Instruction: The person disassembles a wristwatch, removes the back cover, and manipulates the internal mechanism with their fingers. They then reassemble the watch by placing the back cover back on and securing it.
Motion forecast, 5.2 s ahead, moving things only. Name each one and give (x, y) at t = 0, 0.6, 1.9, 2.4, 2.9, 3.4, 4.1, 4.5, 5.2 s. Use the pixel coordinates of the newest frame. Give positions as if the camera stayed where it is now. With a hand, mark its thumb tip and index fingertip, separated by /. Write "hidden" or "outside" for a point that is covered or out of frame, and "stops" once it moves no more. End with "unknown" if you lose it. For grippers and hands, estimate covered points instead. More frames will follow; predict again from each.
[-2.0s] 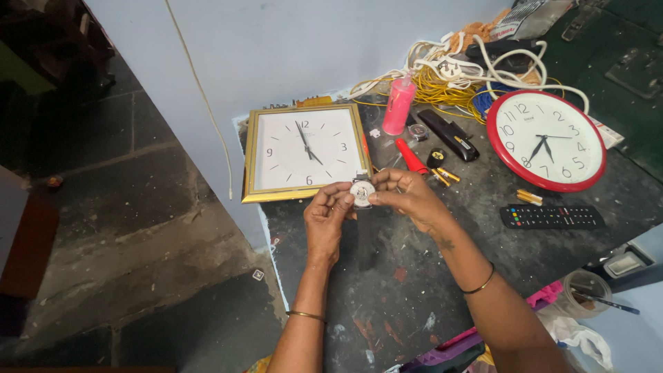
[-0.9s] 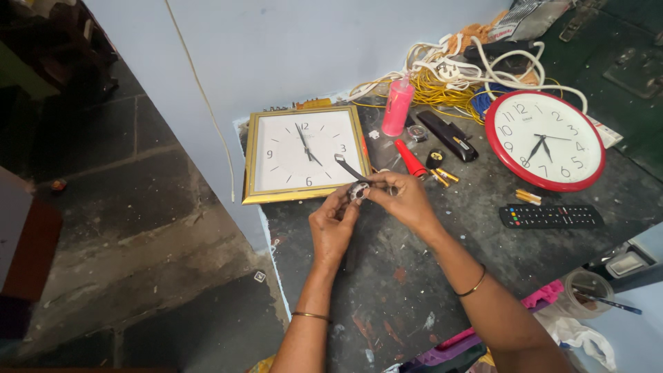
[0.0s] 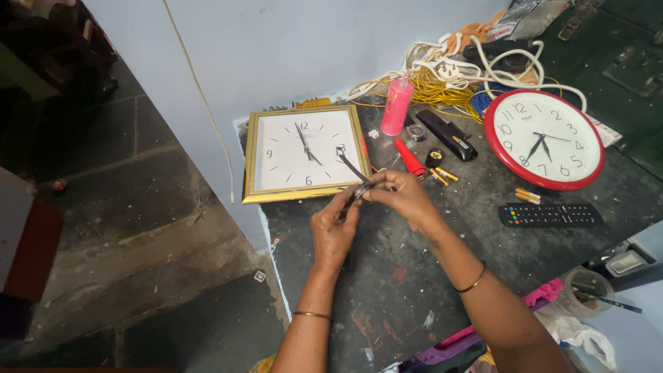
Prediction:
right hand: (367, 195)/(365, 186) (370, 195)/(369, 186) (368, 194)/(363, 191) (368, 195)/(367, 189) (374, 189)/(367, 187) (378, 183)/(362, 182) (383, 181)/(364, 186) (381, 182)/(362, 188) (380, 188)/(364, 193)

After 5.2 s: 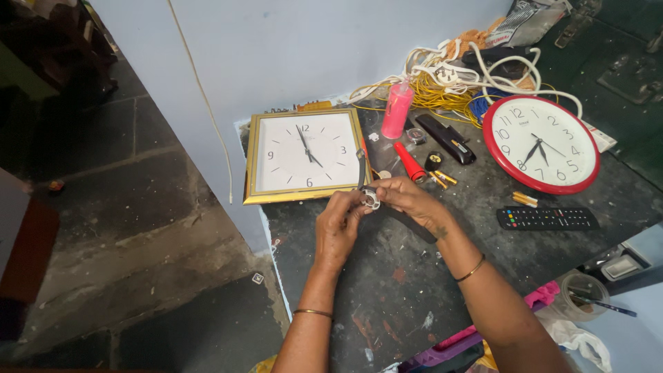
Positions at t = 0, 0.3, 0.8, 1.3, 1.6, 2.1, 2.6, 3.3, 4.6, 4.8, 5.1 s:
right hand: (380, 191)/(363, 196) (379, 190)/(364, 196) (381, 188)/(363, 191) (381, 187)/(364, 190) (381, 192)/(364, 195) (379, 192)/(364, 195) (381, 187)/(369, 186) (379, 194)/(365, 182) (373, 201)/(364, 185) stops

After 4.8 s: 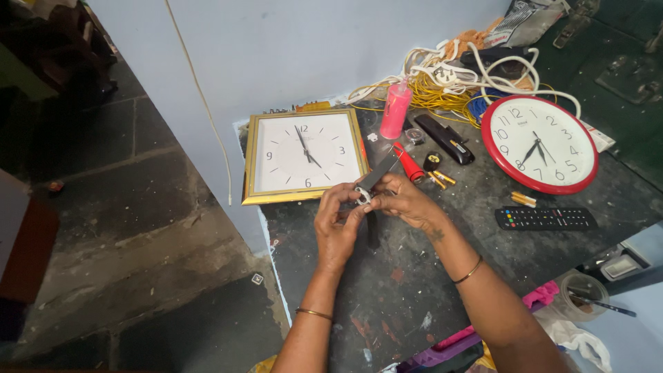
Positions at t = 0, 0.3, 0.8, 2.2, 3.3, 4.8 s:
wristwatch with black strap: (363, 196) (363, 196) (363, 196) (371, 201) (375, 206) (374, 201)
left hand: (366, 206)/(357, 195) (367, 206)/(357, 195) (367, 207)/(359, 202) (357, 209)/(366, 199) (365, 212)/(368, 204) (368, 207)/(356, 199)
right hand: (371, 204)/(363, 186) (372, 204)/(361, 185) (371, 204)/(360, 186) (383, 200)/(371, 197) (386, 200)/(372, 198) (388, 188)/(365, 195)

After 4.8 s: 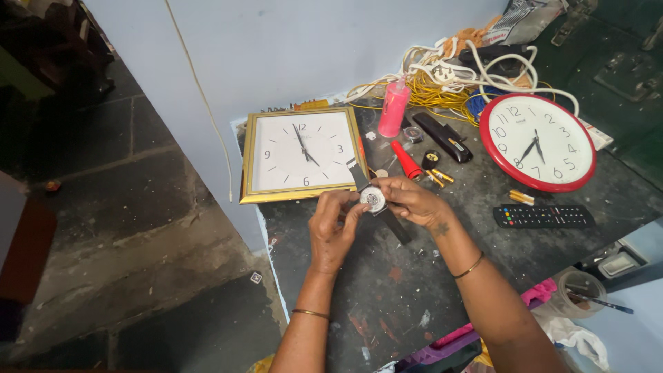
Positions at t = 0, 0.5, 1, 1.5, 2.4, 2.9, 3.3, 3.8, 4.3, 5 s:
wristwatch with black strap: (372, 199) (372, 199) (372, 199) (376, 202) (360, 198) (356, 195) (365, 195) (374, 187) (373, 191) (373, 192)
left hand: (366, 205)/(354, 197) (364, 205)/(354, 198) (363, 204)/(355, 199) (377, 217)/(357, 185) (371, 211)/(350, 197) (373, 209)/(351, 197) (382, 211)/(356, 200) (370, 208)/(366, 195) (368, 211)/(373, 196) (366, 214)/(376, 197)
right hand: (387, 186)/(364, 193) (386, 187)/(363, 192) (384, 187)/(362, 193) (383, 185)/(370, 199) (382, 175)/(385, 175) (377, 187)/(356, 177) (386, 194)/(356, 192) (393, 180)/(362, 180) (389, 181)/(361, 188) (388, 182)/(361, 191)

